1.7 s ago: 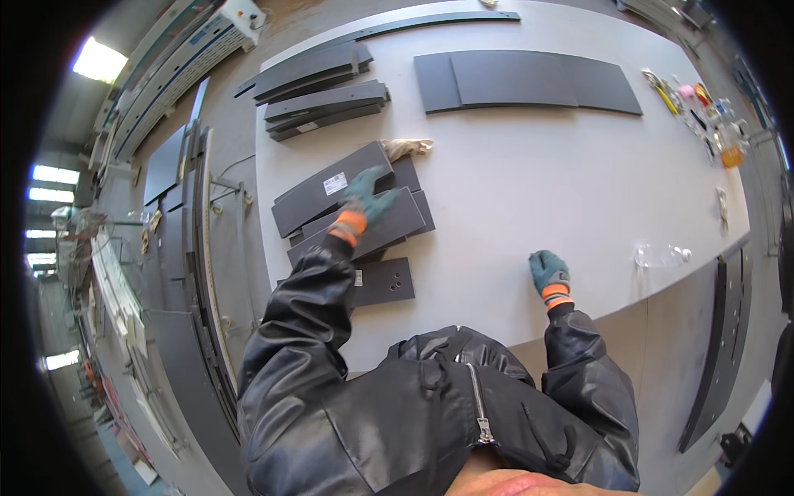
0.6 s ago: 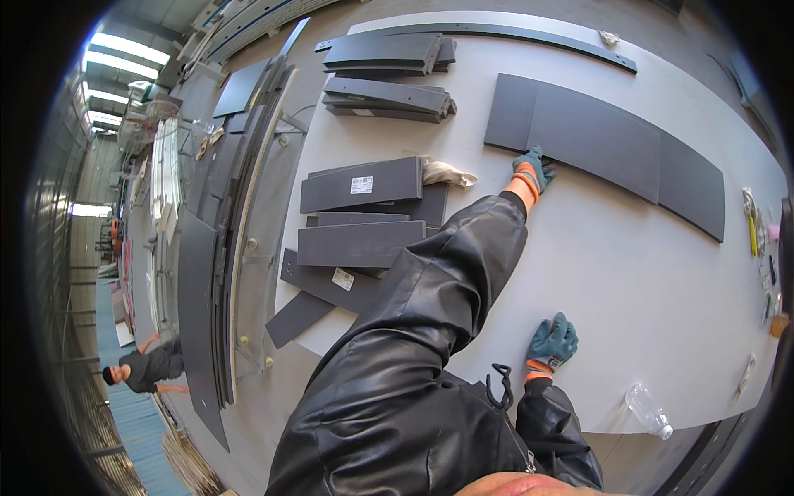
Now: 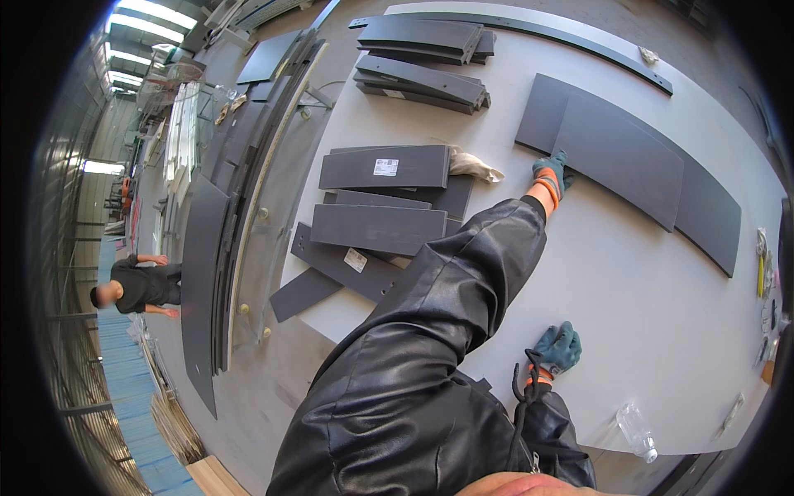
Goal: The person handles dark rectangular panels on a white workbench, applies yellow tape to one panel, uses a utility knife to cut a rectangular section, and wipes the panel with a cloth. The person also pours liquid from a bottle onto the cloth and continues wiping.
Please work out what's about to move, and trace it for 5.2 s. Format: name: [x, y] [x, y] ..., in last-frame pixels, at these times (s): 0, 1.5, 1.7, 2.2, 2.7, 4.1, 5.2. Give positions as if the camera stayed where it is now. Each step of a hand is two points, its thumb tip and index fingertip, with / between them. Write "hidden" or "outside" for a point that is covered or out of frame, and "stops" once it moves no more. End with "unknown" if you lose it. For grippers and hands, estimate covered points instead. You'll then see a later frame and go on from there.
small plain dark gray panel: [620, 159] [633, 173] [618, 185] [579, 270] [495, 318] [381, 214] [413, 212]
left hand: [562, 152]/[557, 154] [593, 190]/[593, 179] [574, 209]/[578, 193] [488, 285]/[501, 269] [433, 333]/[447, 316] [319, 242]/[323, 239] [250, 285]/[255, 283]
right hand: [555, 328]/[569, 324] [561, 326]/[574, 323] [559, 326]/[571, 323] [563, 319]/[574, 316] [534, 364]/[538, 343] [424, 240]/[423, 245] [271, 236]/[275, 240]

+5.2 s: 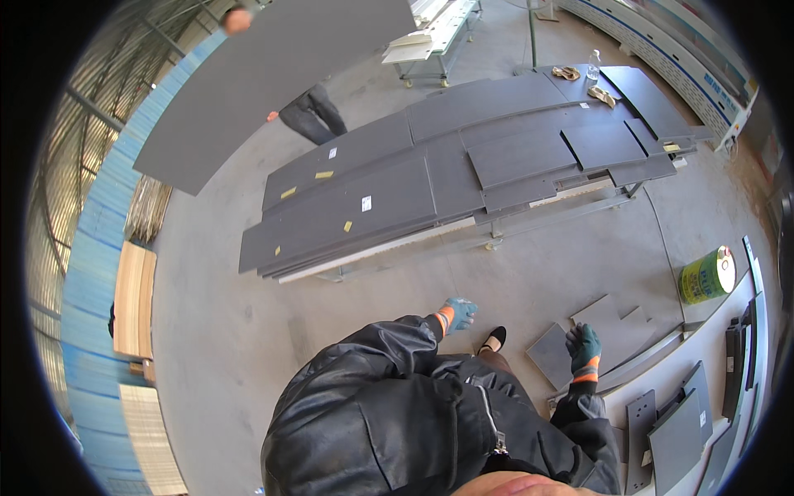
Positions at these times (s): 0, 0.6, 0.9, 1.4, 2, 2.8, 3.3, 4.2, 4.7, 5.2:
notched dark gray panel with yellow tape: [645, 138] [645, 138] [645, 138] [645, 138] [645, 138] [645, 138] [645, 138] [664, 154] [678, 161] [683, 152]
left hand: [474, 299]/[482, 305] [489, 234]/[488, 235] [534, 200]/[532, 200] [588, 184]/[585, 184] [585, 180]/[580, 180] [584, 178]/[578, 180] [586, 178]/[579, 180] [580, 179]/[571, 181] [580, 175]/[573, 177] [647, 143]/[643, 147]
right hand: [590, 324]/[582, 325] [596, 270]/[590, 275] [615, 274]/[611, 278] [665, 223]/[663, 227] [664, 213]/[663, 217] [674, 195]/[674, 201] [668, 169]/[666, 184] [675, 180]/[671, 184] [686, 188]/[681, 190] [689, 181]/[683, 186]

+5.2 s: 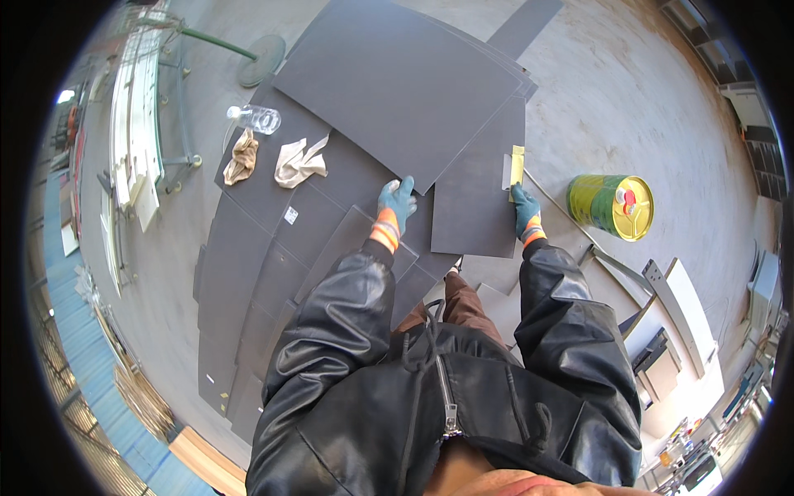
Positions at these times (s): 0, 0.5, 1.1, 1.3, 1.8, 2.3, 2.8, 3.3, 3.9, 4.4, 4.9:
notched dark gray panel with yellow tape: [480, 184] [505, 203] [550, 295] [548, 350] [548, 464] [539, 487] [544, 479] [545, 476] [547, 471] [545, 490] outside
left hand: [407, 182]/[405, 182] [401, 172]/[401, 173] [381, 164]/[385, 167] [400, 203]/[405, 203] [413, 274]/[418, 281] [470, 345]/[464, 335] [456, 338]/[445, 330] [464, 349]/[460, 349] [470, 358]/[467, 359] [532, 442]/[533, 435] [515, 478]/[520, 469]
right hand: [515, 182]/[506, 190] [534, 220]/[524, 228] [548, 294]/[536, 297] [542, 340]/[530, 334] [538, 451]/[532, 443] [527, 478]/[528, 468] [534, 470]/[533, 459] [534, 466]/[530, 457] [535, 463]/[528, 458] [536, 469]/[534, 463] [525, 489]/[526, 483]

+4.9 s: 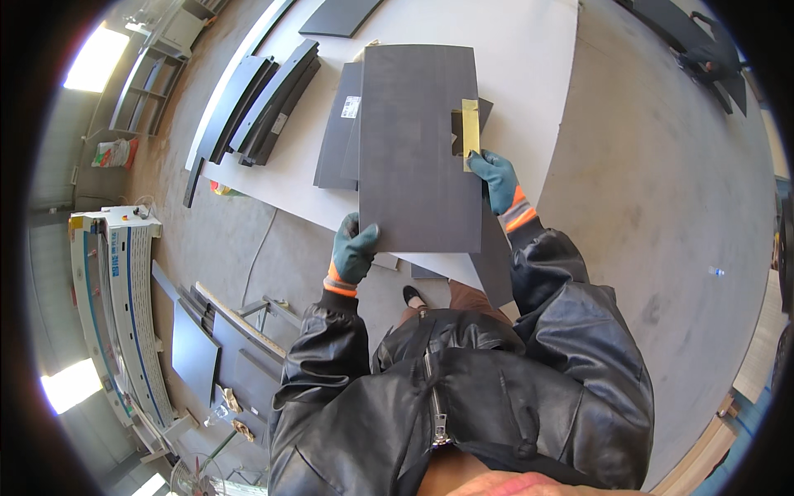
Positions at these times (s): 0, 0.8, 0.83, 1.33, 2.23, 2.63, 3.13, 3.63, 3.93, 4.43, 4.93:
notched dark gray panel with yellow tape: [419, 146] [502, 261] [512, 261] [627, 244] [643, 117] [648, 70] [635, 26] outside outside outside outside
left hand: [373, 227]/[377, 215] [472, 311]/[476, 294] [483, 311]/[487, 294] [617, 282]/[618, 270] [647, 137]/[645, 131] [653, 78]/[650, 77] [639, 30]/[637, 29] outside outside outside outside
right hand: [471, 155]/[459, 159] [592, 278]/[588, 268] [594, 278]/[591, 270] [643, 267]/[643, 262] [656, 143]/[654, 145] [661, 94]/[659, 95] [649, 45]/[647, 46] [636, 12]/[633, 11] outside outside outside

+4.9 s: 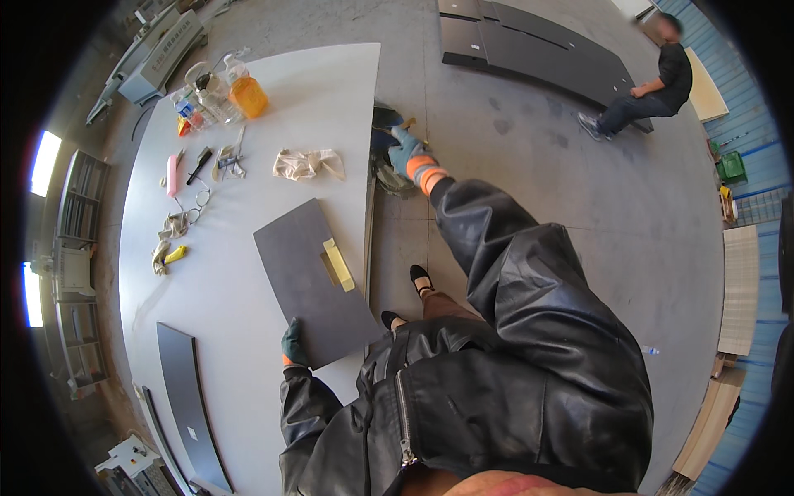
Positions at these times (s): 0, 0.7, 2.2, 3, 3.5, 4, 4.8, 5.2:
left hand: [296, 322]/[302, 318] [292, 326]/[293, 336] [327, 296]/[305, 292] stops
right hand: [387, 147]/[392, 135] [372, 196]/[367, 192] [351, 290]/[355, 287] [351, 289]/[350, 287] [349, 290]/[349, 288] [350, 290]/[350, 286] [351, 291]/[350, 287] [357, 287]/[358, 282]

